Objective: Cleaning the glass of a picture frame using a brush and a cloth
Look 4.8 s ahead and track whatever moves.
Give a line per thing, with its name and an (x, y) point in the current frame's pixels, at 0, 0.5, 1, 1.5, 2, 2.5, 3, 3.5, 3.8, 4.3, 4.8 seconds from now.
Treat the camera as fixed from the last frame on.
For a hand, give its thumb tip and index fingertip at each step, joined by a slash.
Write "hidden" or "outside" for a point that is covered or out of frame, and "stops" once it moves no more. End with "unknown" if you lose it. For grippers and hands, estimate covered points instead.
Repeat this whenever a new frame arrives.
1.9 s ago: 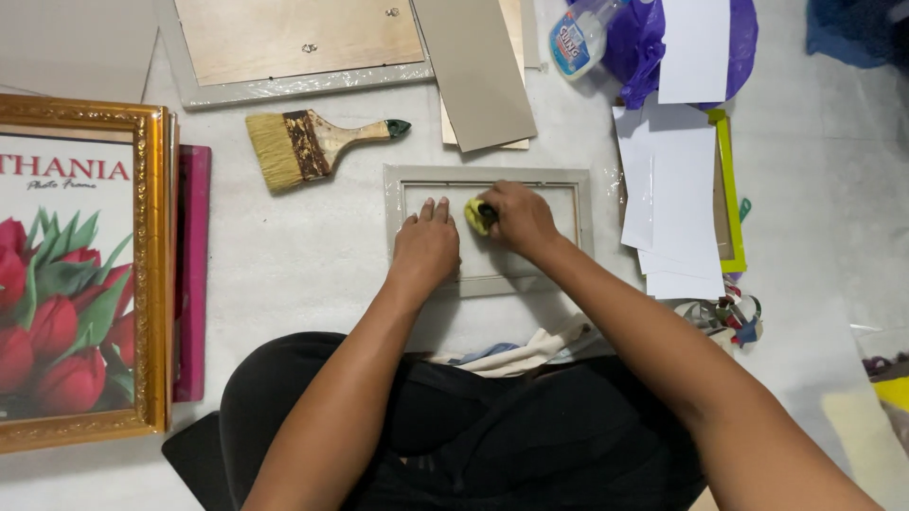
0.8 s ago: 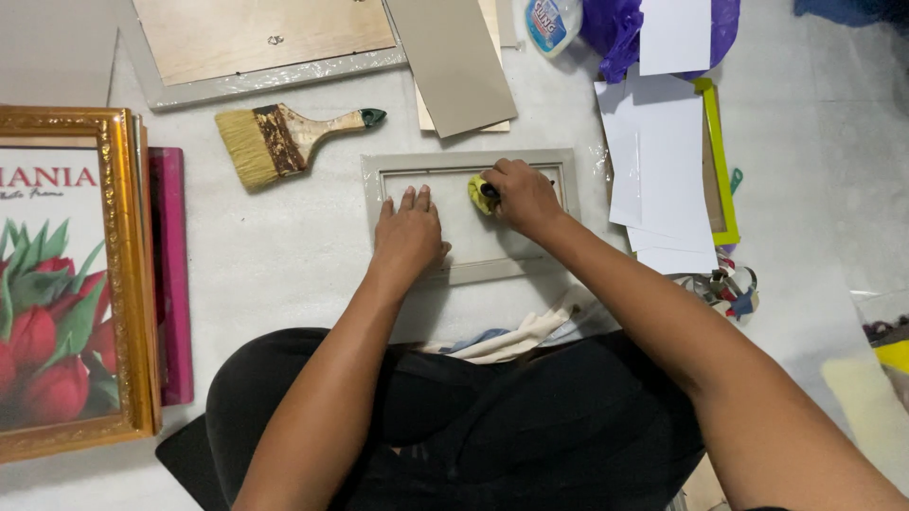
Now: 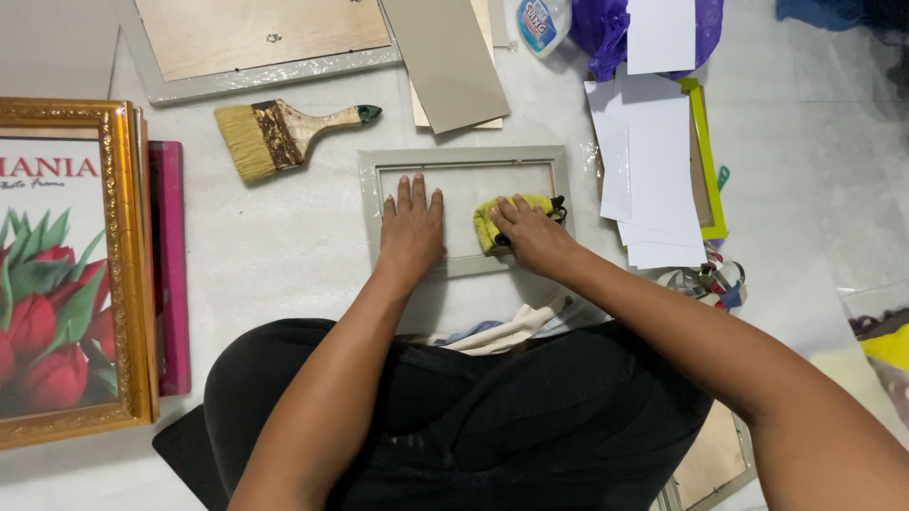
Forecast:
yellow cloth with black trim: (503, 223) (501, 218) (488, 193) (487, 190) (491, 212) (498, 230) (488, 190) (522, 225) (481, 226) (457, 237) (467, 230)
left hand: (438, 253)/(434, 193) (437, 253)/(435, 195) (430, 238)/(436, 195) (429, 234)/(435, 195) (429, 245)/(435, 198) (426, 245)/(432, 199) (426, 249)/(432, 198) (444, 230)/(432, 196) (471, 213)/(447, 211) (451, 245)/(445, 214) (478, 262)/(453, 202)
right hand: (516, 239)/(493, 213) (513, 227)/(493, 203) (506, 193)/(495, 180) (507, 199)/(495, 182) (515, 221)/(495, 200) (514, 235)/(497, 216) (509, 202)/(496, 177) (523, 207)/(522, 206) (482, 206)/(480, 207) (466, 209)/(469, 210) (482, 211)/(492, 211)

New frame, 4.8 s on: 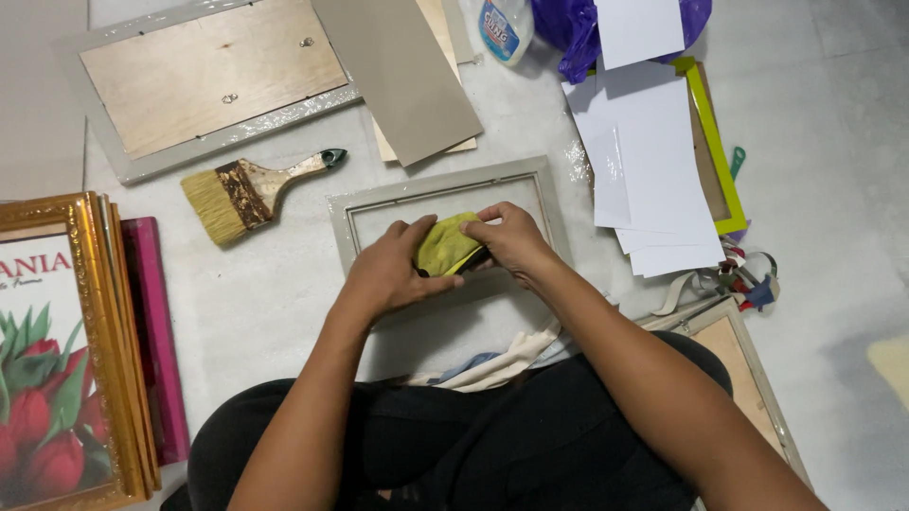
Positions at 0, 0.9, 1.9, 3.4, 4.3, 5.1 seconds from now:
yellow cloth with black trim: (450, 247) (443, 252) (345, 270) (304, 277) (359, 249) (431, 243)
small grey picture frame with glass: (450, 241) (450, 241) (436, 240) (399, 253) stops
left hand: (457, 284)/(430, 221) (429, 275)/(436, 239) (355, 251)/(338, 248) (313, 253)/(296, 262) (368, 252)/(361, 238) (440, 249)/(455, 228)
right hand: (466, 224)/(482, 219) (473, 227)/(492, 212) (522, 244)/(543, 235) (510, 242)/(525, 219) (505, 237)/(510, 203) (497, 230)/(503, 192)

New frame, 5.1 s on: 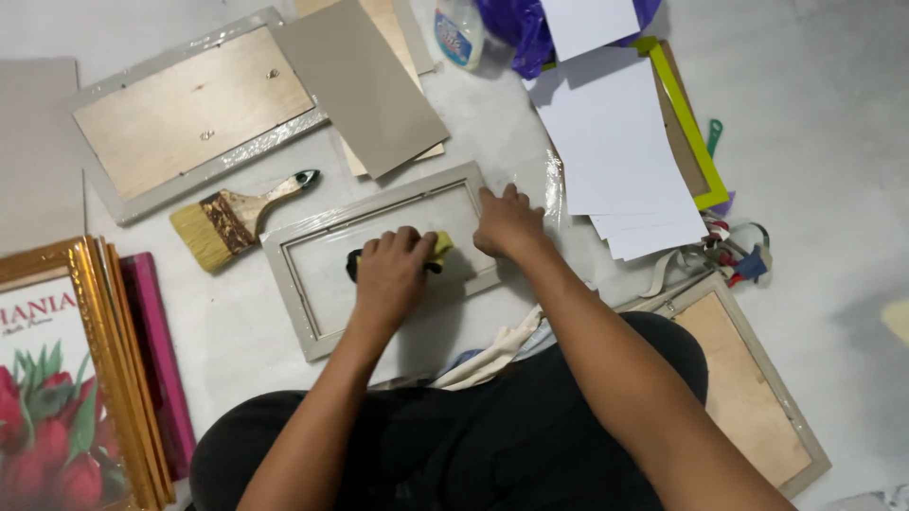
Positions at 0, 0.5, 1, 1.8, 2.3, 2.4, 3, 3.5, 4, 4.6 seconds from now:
yellow cloth with black trim: (412, 253) (426, 252) (410, 239) (412, 218) (421, 239) (424, 249) (417, 231) (413, 236) (415, 254) (396, 254)
left hand: (422, 257)/(433, 235) (453, 256)/(452, 229) (436, 234)/(436, 222) (429, 217)/(427, 208) (435, 241)/(436, 236) (440, 254)/(440, 246) (431, 225)/(431, 221) (430, 229)/(430, 226) (423, 256)/(424, 244) (418, 249)/(416, 242)
right hand: (482, 232)/(486, 194) (488, 192)/(484, 156) (490, 187)/(483, 154) (497, 187)/(490, 155) (495, 182)/(488, 153) (494, 185)/(488, 155) (492, 188)/(485, 157) (484, 184)/(481, 152) (483, 192)/(480, 164) (480, 192)/(476, 161)

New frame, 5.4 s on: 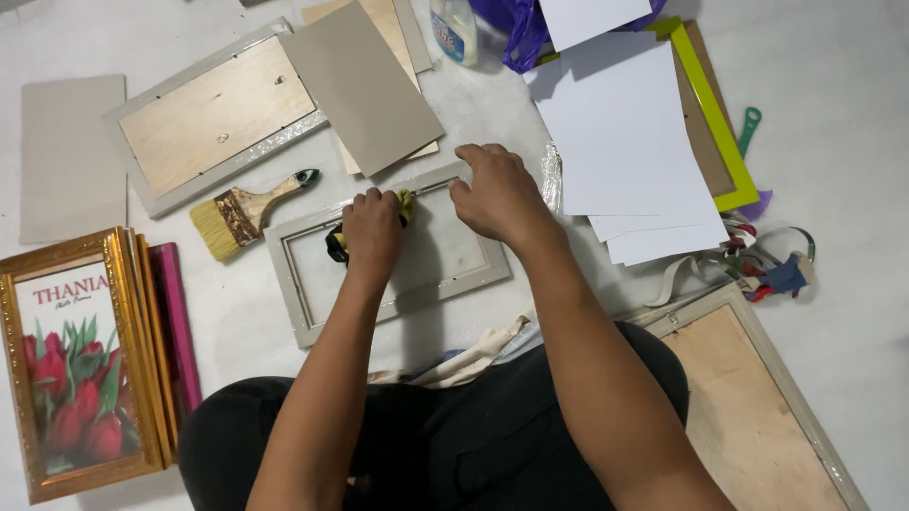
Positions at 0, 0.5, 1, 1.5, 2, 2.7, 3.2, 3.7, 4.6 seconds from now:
yellow cloth with black trim: (374, 223) (381, 273) (382, 252) (406, 261) (373, 276) stops
left hand: (390, 213)/(390, 211) (400, 271)/(400, 265) (389, 247)/(392, 242) (413, 297)/(409, 251) (331, 234)/(323, 212) (349, 239)/(340, 241) (275, 195)/(273, 225) (253, 193)/(258, 226) (261, 198)/(280, 226)
right hand: (459, 186)/(462, 154) (460, 196)/(461, 166) (462, 206)/(457, 179) (432, 248)/(422, 227) (400, 293)/(392, 266) stops

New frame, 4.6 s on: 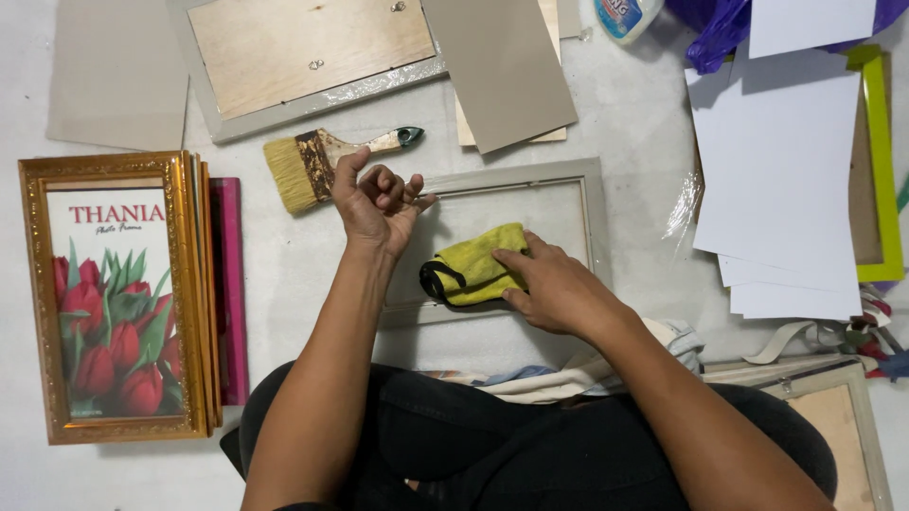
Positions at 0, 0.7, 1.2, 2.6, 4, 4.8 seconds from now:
left hand: (362, 150)/(377, 187) (435, 207)/(413, 231) (437, 205)/(411, 229) (427, 205)/(421, 207) (421, 199)/(414, 202) (421, 193)/(413, 198)

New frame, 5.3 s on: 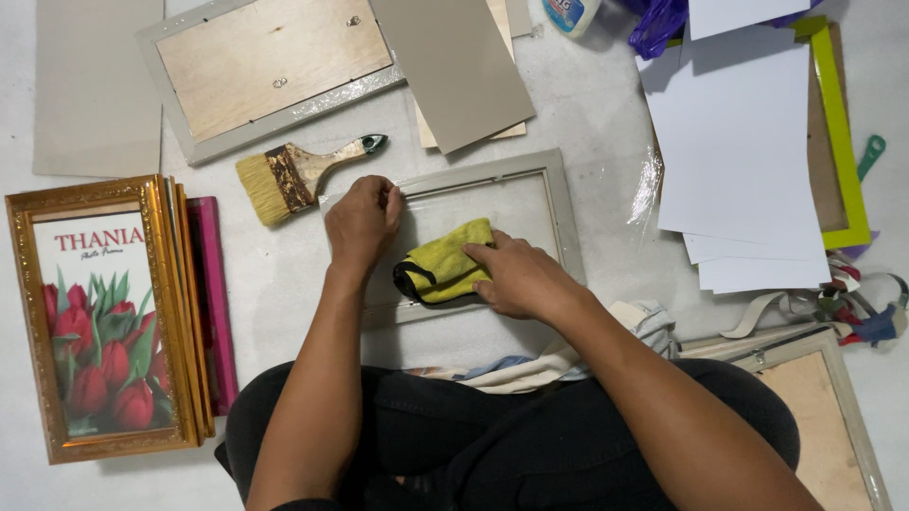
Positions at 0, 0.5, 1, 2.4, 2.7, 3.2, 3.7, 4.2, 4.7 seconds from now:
yellow cloth with black trim: (446, 263) (445, 263) (444, 263) (449, 260) (457, 260) (481, 252) (486, 217) (496, 196) (429, 200)
small grey picture frame with glass: (453, 238) (453, 238) (453, 238) (453, 238) (453, 238) (469, 243) (483, 252) (493, 244) (475, 234)
left hand: (393, 192)/(385, 194) (390, 195)/(385, 193) (397, 203)/(392, 198) (392, 196)/(380, 165) (442, 216)/(441, 196) (491, 267)/(464, 222) (512, 247)/(508, 198) (508, 197)/(512, 170) (428, 215)/(420, 199)
right hand: (479, 285)/(469, 250) (478, 286)/(467, 250) (478, 287)/(467, 250) (489, 272)/(476, 238) (504, 252)/(488, 218) (593, 190)/(592, 155) (602, 171)/(598, 130) (591, 169)/(592, 126) (585, 174)/(584, 130)

